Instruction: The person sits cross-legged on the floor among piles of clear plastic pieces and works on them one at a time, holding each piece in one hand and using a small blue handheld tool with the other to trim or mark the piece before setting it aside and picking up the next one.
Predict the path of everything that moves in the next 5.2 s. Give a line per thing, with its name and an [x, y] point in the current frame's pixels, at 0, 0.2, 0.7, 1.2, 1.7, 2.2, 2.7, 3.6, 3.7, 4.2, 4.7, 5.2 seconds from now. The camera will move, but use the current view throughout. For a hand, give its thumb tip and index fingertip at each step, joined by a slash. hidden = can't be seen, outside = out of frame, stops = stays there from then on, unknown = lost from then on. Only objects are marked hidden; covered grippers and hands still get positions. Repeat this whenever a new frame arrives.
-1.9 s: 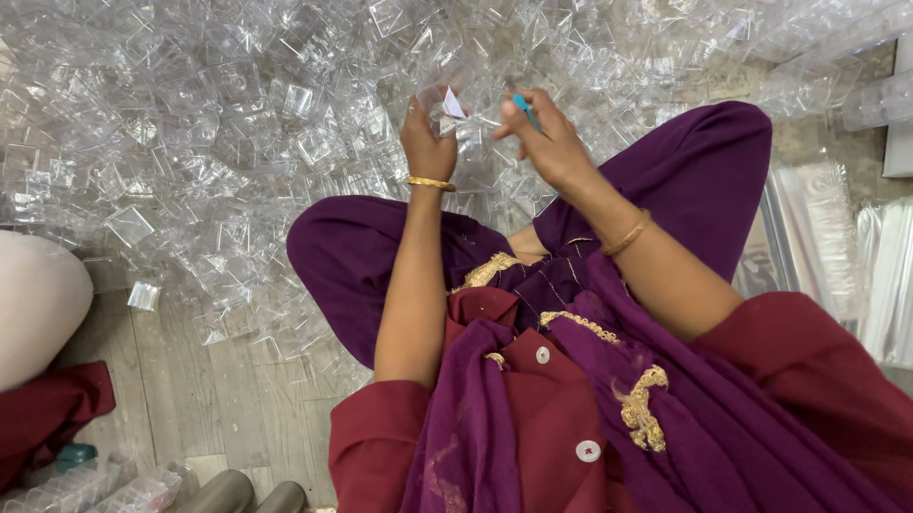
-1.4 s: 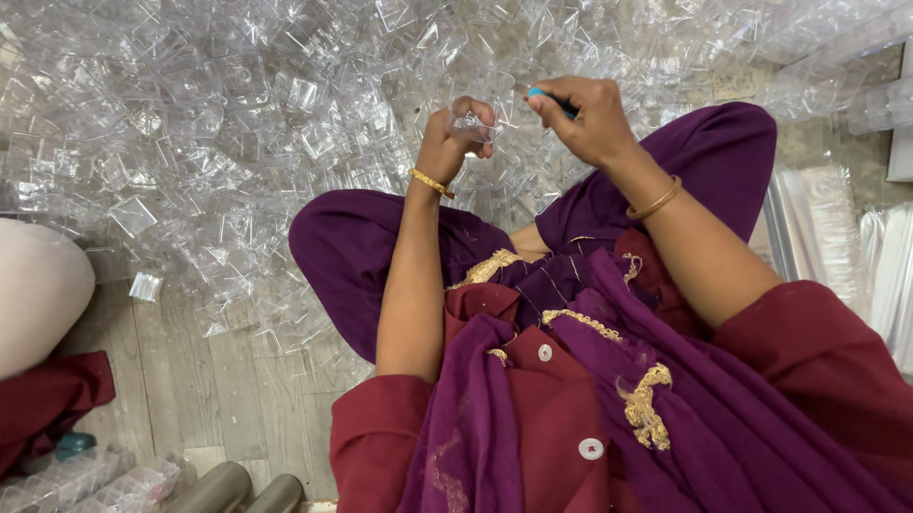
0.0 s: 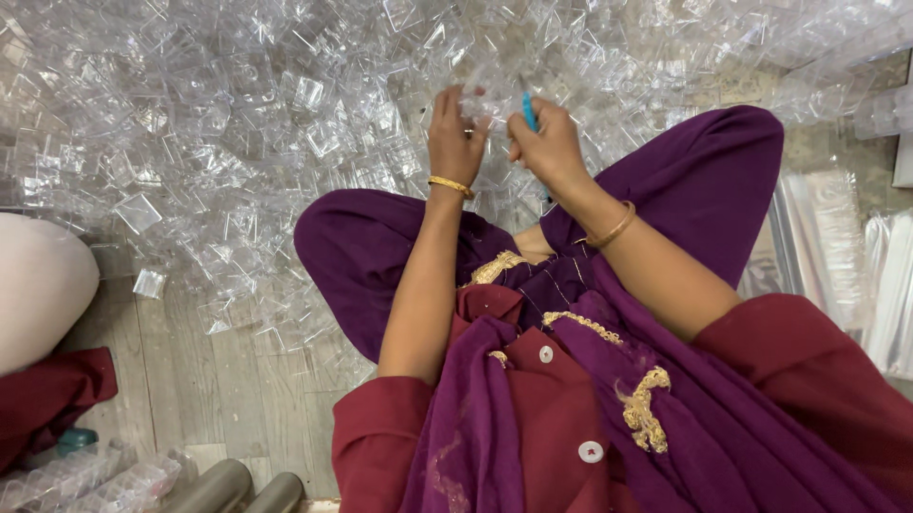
blue craft knife: [529, 111] [541, 112] [532, 121] [522, 125] [536, 103] [548, 119] [561, 115] [550, 102] [549, 105] [554, 103] stops
small clear plastic box: [485, 103] [469, 108] [474, 111] [473, 108] [498, 112] [499, 94] [486, 100] [517, 109] [511, 111] stops
left hand: [484, 113]/[464, 84] [474, 102]/[459, 86] [476, 104]/[467, 92] [471, 108]/[464, 91] [498, 129]/[486, 90] [482, 99]/[482, 88] [460, 88]/[458, 71] [489, 120]/[491, 92] [490, 119]/[492, 99] [480, 117]/[481, 96] [479, 112]/[487, 88] [475, 111]/[487, 91]
right hand: [515, 112]/[516, 126] [530, 110]/[522, 115] [515, 123]/[517, 131] [504, 126]/[510, 135] [508, 141]/[519, 66] [501, 105]/[532, 95] [517, 96]/[536, 93] [523, 143]/[527, 63] [517, 144]/[536, 55] [515, 150]/[521, 76] [523, 150]/[515, 74] [521, 144]/[521, 67]

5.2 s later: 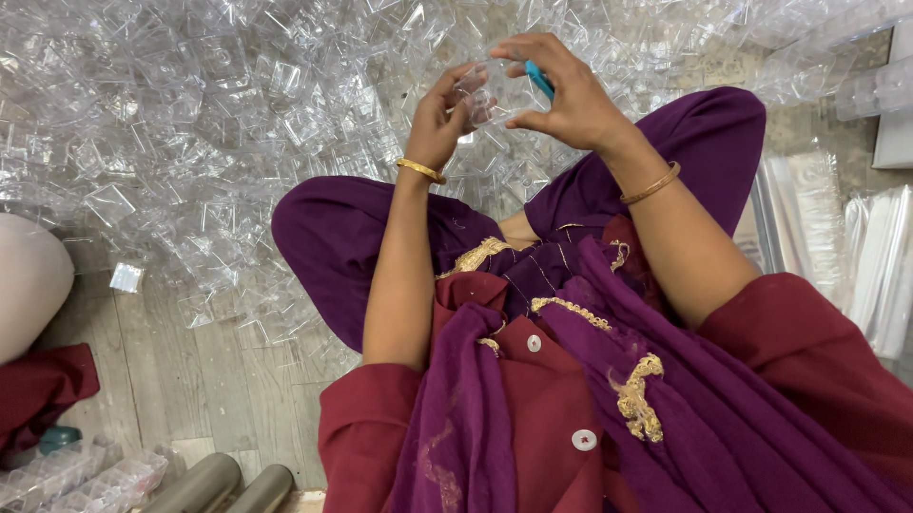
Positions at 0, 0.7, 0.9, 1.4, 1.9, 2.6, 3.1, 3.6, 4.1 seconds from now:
blue craft knife: [539, 80] [494, 132] [533, 99] [584, 87] [824, 81] [530, 103] [513, 105] [544, 52] [554, 77]
small clear plastic box: [494, 93] [465, 83] [471, 76] [560, 64] hidden hidden hidden hidden hidden
small clear plastic box: hidden hidden hidden hidden [372, 11] [438, 75] [456, 70] [487, 60] [492, 76]
left hand: [459, 93]/[471, 72] [439, 84]/[449, 59] [449, 87]/[456, 58] [423, 80]/[416, 54] [392, 33]/[383, 25] [453, 100]/[406, 43] [474, 97]/[436, 39] [494, 104]/[447, 29] [472, 91]/[468, 45]
right hand: [505, 126]/[503, 45] [483, 127]/[487, 117] [491, 112]/[507, 68] [577, 93]/[577, 68] [820, 102]/[812, 81] [521, 98]/[519, 95] [491, 103]/[492, 114] [507, 55]/[509, 33] [524, 55]/[513, 59]

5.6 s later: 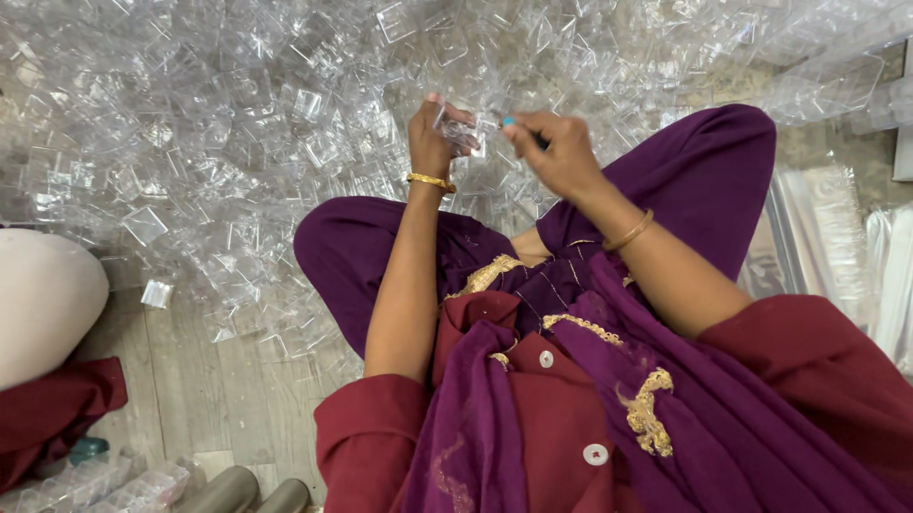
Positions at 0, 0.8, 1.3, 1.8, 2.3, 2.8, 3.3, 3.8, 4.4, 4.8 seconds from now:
blue craft knife: [519, 128] [855, 97] [776, 73] [698, 49] [563, 116] [542, 125] [529, 130] [533, 130] [528, 129] [525, 130]
small clear plastic box: [461, 128] [834, 75] hidden hidden hidden hidden hidden hidden hidden hidden
small clear plastic box: hidden hidden hidden hidden [501, 92] [494, 98] [480, 107] [485, 104] [483, 102] [484, 110]
left hand: [428, 92]/[461, 116] [433, 102]/[442, 86] [436, 105]/[445, 94] [465, 102]/[480, 88] [489, 114]/[482, 75] [464, 107]/[478, 82] [446, 95]/[451, 95] [449, 98]/[465, 93] [456, 98]/[463, 91] [461, 98]/[459, 103]
right hand: [506, 128]/[505, 122] [860, 115]/[858, 91] unknown

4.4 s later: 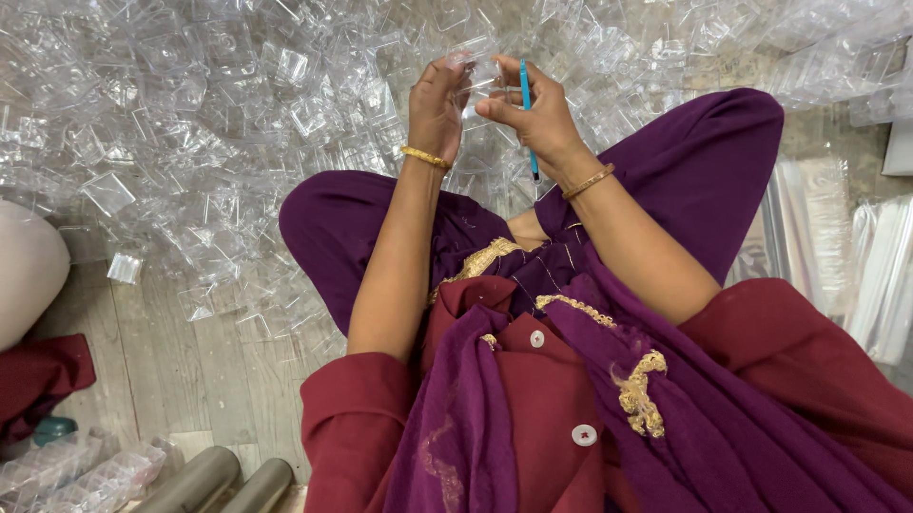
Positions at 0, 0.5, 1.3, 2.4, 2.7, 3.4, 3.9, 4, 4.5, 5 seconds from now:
blue craft knife: [528, 105] [524, 106] [539, 97] [543, 57] [536, 62] [540, 64] [533, 70] [532, 72] [533, 96] [530, 103]
small clear plastic box: [481, 74] [482, 82] [483, 62] [506, 69] [495, 69] [461, 73] [471, 77] [470, 79] [440, 79] [468, 97]
left hand: [453, 67]/[460, 61] [457, 68]/[455, 74] [446, 47]/[460, 41] [467, 72]/[477, 50] [468, 76]/[469, 63] [437, 52]/[444, 52] [435, 66]/[439, 51] [430, 63]/[435, 55] [423, 66]/[420, 53] [449, 64]/[471, 85]
right hand: [478, 112]/[491, 64] [475, 116]/[494, 62] [502, 85]/[503, 49] [502, 104]/[525, 20] [495, 106]/[507, 29] [490, 101]/[498, 32] [483, 112]/[501, 37] [483, 116]/[501, 47] [518, 100]/[505, 83] [521, 109]/[519, 123]

